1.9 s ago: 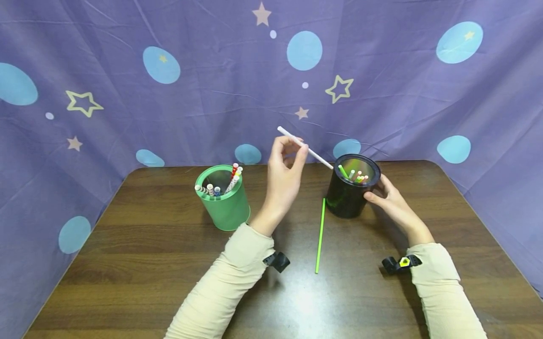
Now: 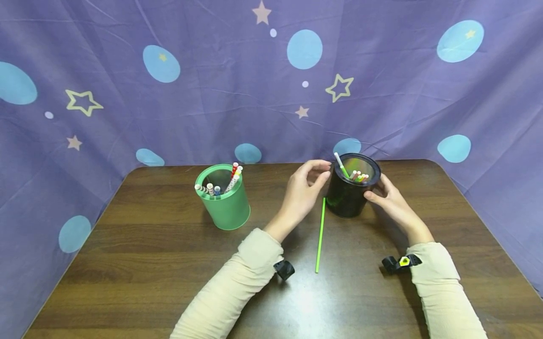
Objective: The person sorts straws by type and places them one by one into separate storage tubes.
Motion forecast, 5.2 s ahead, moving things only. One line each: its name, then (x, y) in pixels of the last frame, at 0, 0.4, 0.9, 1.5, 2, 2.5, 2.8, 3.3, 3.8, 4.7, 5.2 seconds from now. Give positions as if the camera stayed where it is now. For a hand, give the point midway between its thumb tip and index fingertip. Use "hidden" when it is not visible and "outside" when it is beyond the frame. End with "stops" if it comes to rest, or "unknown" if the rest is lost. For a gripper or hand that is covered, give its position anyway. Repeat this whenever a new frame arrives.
green straw: (321, 234) (321, 234) (321, 234) (321, 235) (310, 231) (311, 234) (311, 233) (308, 225) (309, 204) (316, 163) (330, 168)
left hand: (324, 168) (321, 183) (318, 206) (317, 214) (314, 211) (314, 213) (313, 213) (310, 206) (309, 190) (309, 155) (319, 161)

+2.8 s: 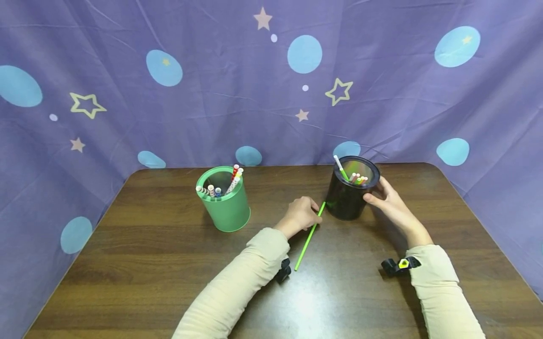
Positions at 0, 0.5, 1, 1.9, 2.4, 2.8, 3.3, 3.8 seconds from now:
green straw: (311, 235) (308, 227) (309, 206) (316, 165) (330, 170) (339, 175) (349, 180) (349, 177)
left hand: (313, 215) (310, 208) (309, 192) (309, 157) (318, 163) (329, 170) (340, 181) (337, 188)

